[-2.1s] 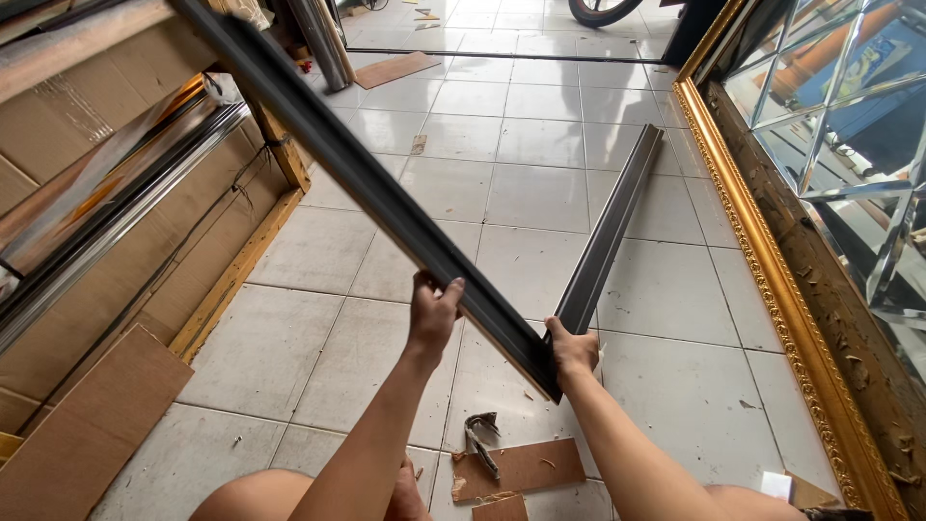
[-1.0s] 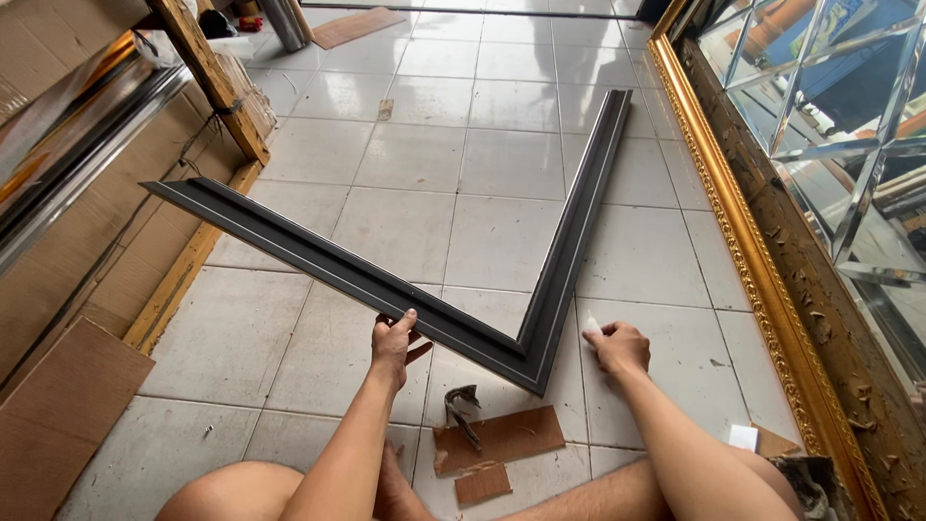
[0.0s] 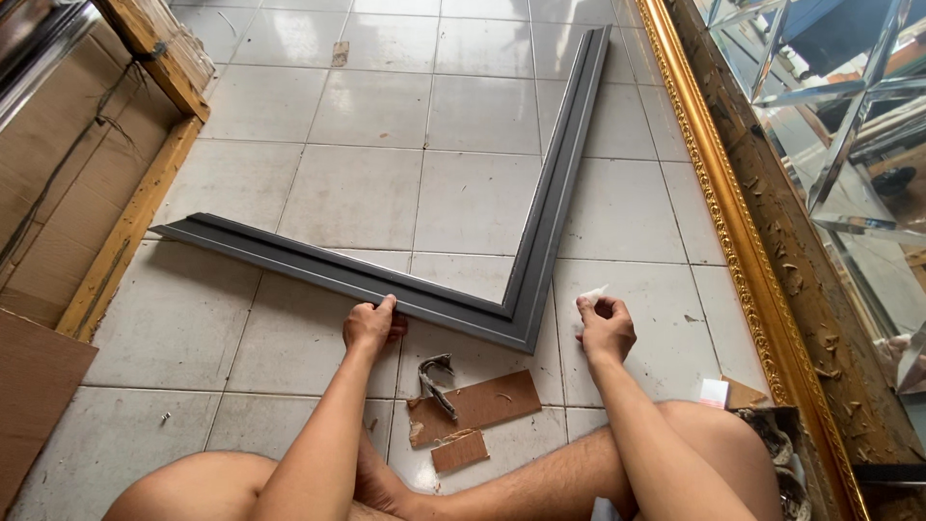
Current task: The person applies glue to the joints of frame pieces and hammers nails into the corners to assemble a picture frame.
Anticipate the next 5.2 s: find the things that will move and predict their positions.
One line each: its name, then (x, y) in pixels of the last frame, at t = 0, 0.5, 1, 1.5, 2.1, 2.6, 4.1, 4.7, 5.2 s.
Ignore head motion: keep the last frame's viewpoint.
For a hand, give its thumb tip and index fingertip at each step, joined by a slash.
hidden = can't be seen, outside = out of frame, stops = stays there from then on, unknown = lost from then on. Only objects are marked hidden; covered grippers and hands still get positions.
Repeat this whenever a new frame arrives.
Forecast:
small white glue bottle: (590, 300) (588, 298) (587, 295) (587, 295) (583, 289) (539, 305) (536, 311) (536, 314) (542, 325)
left hand: (394, 298)/(384, 315) (394, 295)/(396, 320) (479, 349)/(471, 288) (473, 339)/(472, 285) (480, 342)/(471, 282) (485, 337)/(476, 290) stops
right hand: (581, 299)/(596, 304) (581, 301)/(595, 298) (594, 323)/(610, 310) (597, 321)/(632, 292) (575, 293)/(577, 291) (539, 315)/(541, 303) (532, 318)/(533, 310) (533, 323)/(537, 316) (539, 332)/(543, 326)

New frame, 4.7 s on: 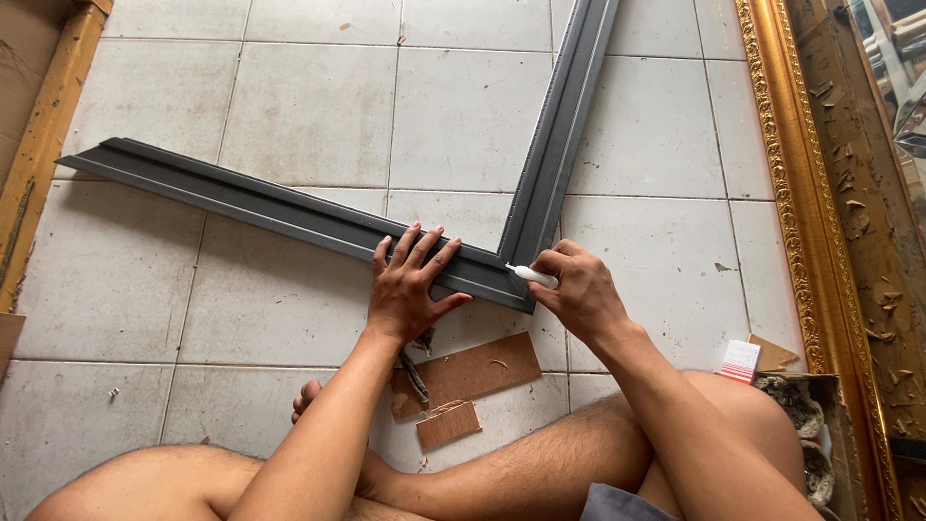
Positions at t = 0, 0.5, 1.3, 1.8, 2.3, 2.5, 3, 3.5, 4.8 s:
small white glue bottle: (534, 275) (540, 289) (544, 294) (548, 300) (553, 306) (553, 307) (555, 309) (557, 312) (595, 262)
dirty grey rag: (414, 369) (414, 369) (414, 369) (414, 369) (414, 369) (414, 369) (414, 369) (414, 369) (567, 309)
left hand: (470, 298)/(460, 240) (470, 299)/(459, 241) (470, 298)/(458, 240) (468, 298)/(458, 240) (468, 298)/(457, 240) (468, 297)/(458, 240) (468, 297)/(458, 240) (467, 298)/(457, 240) (517, 330)/(515, 298)
right hand: (529, 283)/(534, 275) (536, 295)/(541, 288) (541, 301)/(545, 294) (545, 307)/(549, 301) (549, 311)/(559, 310) (550, 314)/(562, 313) (552, 316)/(564, 315) (552, 317)/(564, 317) (567, 301)/(566, 297)

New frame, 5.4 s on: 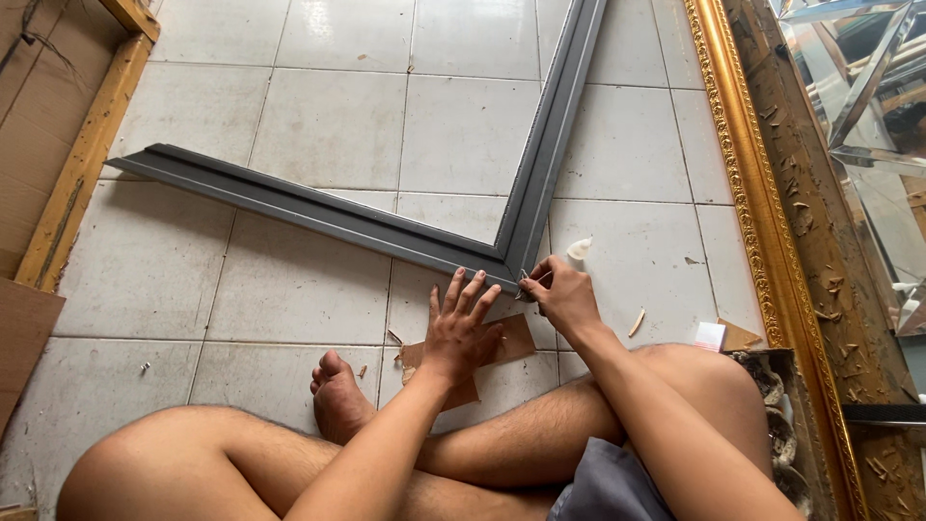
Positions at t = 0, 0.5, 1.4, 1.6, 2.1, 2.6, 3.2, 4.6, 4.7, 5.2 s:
dark grey L-shaped frame section: (508, 268) (508, 265) (506, 269) (504, 267) (497, 264) (498, 285) stops
dirty grey rag: (527, 291) (527, 288) (517, 272) (516, 273) (499, 266) (536, 341) (559, 378) stops
long brown plywood strip: (475, 349) (475, 349) (475, 349) (475, 349) (475, 349) (475, 349) (422, 369) (427, 354) (429, 354) (464, 353)
left hand: (499, 329)/(498, 288) (502, 329)/(500, 289) (500, 331)/(500, 293) (499, 332)/(499, 292) (498, 335)/(496, 292) (498, 341)/(501, 309) (475, 389)/(479, 351) (441, 372)/(451, 330) (450, 365)/(452, 325) (409, 337)/(431, 331)
right hand: (525, 283)/(531, 280) (525, 288)/(530, 279) (511, 266)/(520, 255) (510, 269)/(523, 258) (500, 245)/(517, 243) (541, 314)/(534, 309) (508, 347)/(504, 340) (471, 314)/(485, 321) (469, 358)/(468, 349) (500, 374)/(511, 322)

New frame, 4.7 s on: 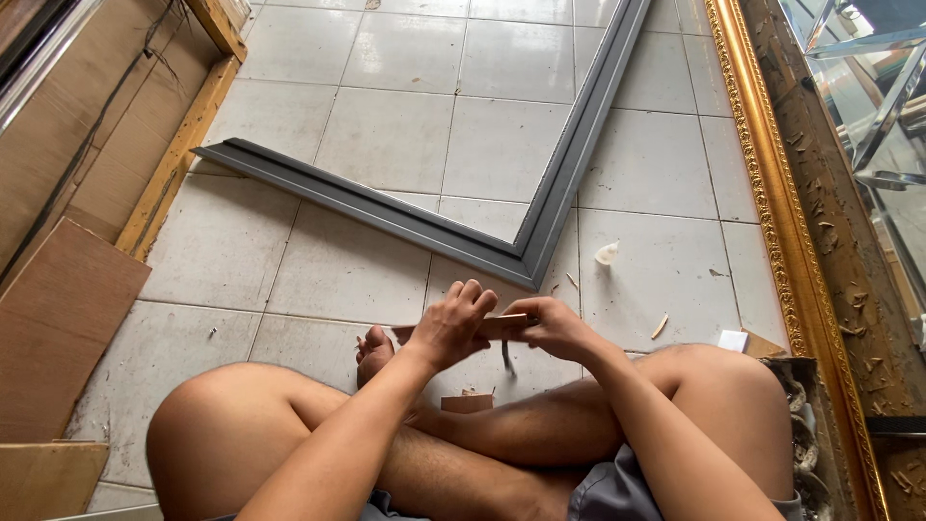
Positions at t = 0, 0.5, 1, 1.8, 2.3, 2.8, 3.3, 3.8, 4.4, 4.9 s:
long brown plywood strip: (466, 330) (498, 331) (520, 327) (499, 302) (538, 327) (513, 315) (521, 300) (510, 285) stops
left hand: (483, 345)/(488, 307) (448, 317)/(468, 314) (467, 300)/(475, 303) (445, 282)/(451, 275) (486, 288)/(494, 236) (479, 269)/(496, 233) (477, 270)/(497, 233) (476, 270)/(494, 232) (477, 279)/(503, 231) (473, 275)/(490, 230)
right hand: (502, 335)/(502, 328) (530, 348)/(542, 308) (564, 328)/(566, 329) (549, 339)/(532, 280) (592, 346)/(567, 302) (558, 335)/(547, 290) (585, 325)/(577, 275) (596, 361)/(569, 358) (561, 298)/(559, 287) (558, 307)/(553, 260)

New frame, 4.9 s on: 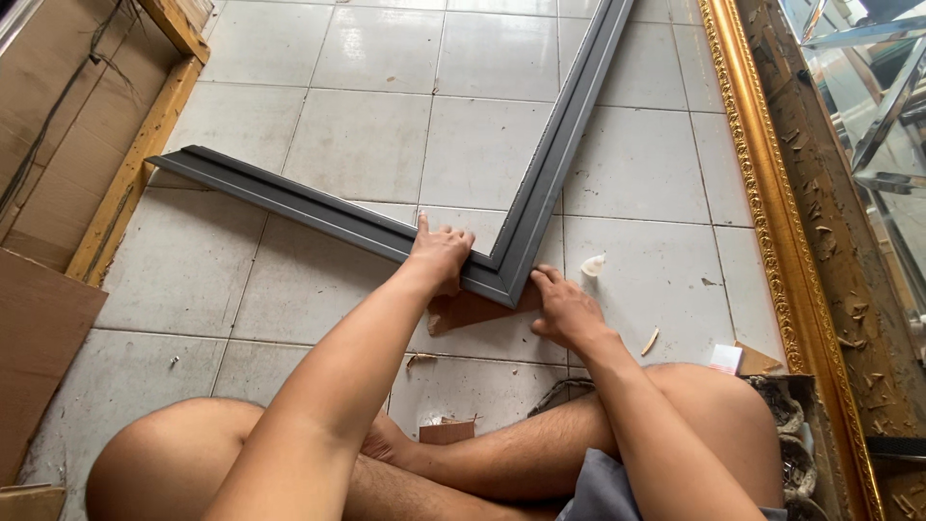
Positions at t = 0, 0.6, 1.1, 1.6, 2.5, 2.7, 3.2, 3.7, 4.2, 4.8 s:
long brown plywood strip: (485, 307) (549, 307) (485, 329) (457, 322) (480, 301) (480, 304) (492, 298) stops
left hand: (451, 291)/(469, 242) (445, 276)/(467, 236) (446, 275)/(469, 236) (444, 272)/(466, 233) (443, 284)/(466, 247) (443, 288)/(463, 239) (487, 355)/(473, 315) (497, 370)/(486, 319) (781, 378)/(789, 349) (747, 353)/(747, 347)
right hand: (540, 326)/(534, 274) (568, 331)/(574, 327) (514, 353)/(515, 345) (514, 323)/(498, 322) (540, 302)/(526, 276) (541, 301)/(530, 288) (519, 266)/(535, 280) (513, 258)/(528, 290) (793, 331)/(779, 351) (758, 394)/(757, 386)

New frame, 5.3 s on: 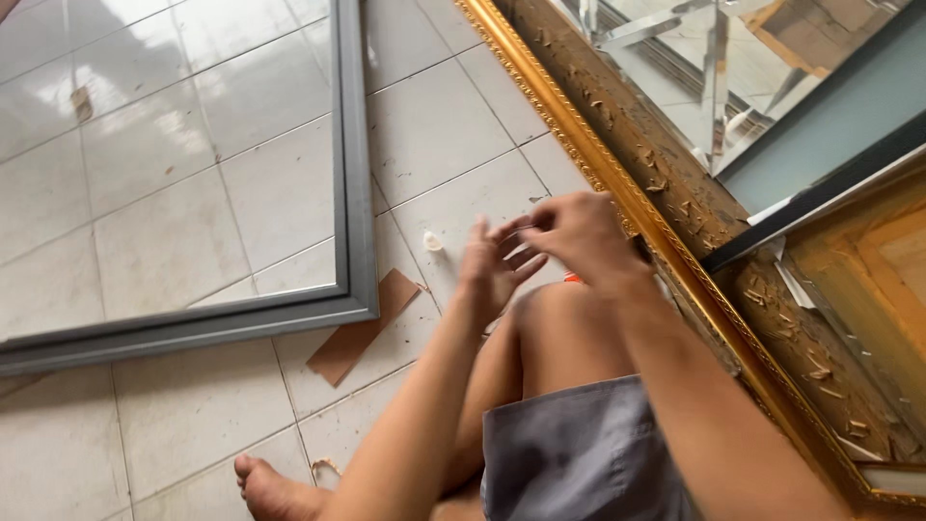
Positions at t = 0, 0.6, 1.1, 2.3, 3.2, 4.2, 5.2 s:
handful of small nails: (521, 227) (300, 398) (339, 366) hidden hidden hidden hidden
left hand: (484, 219)/(526, 219) (282, 366)/(315, 351) (313, 342)/(354, 332) (736, 362)/(692, 417) (214, 385)/(215, 428) outside outside
right hand: (523, 232)/(526, 224) (298, 367)/(270, 363) (323, 366)/(313, 358) (772, 393)/(742, 424) (457, 364)/(466, 334) outside outside/(231, 386)

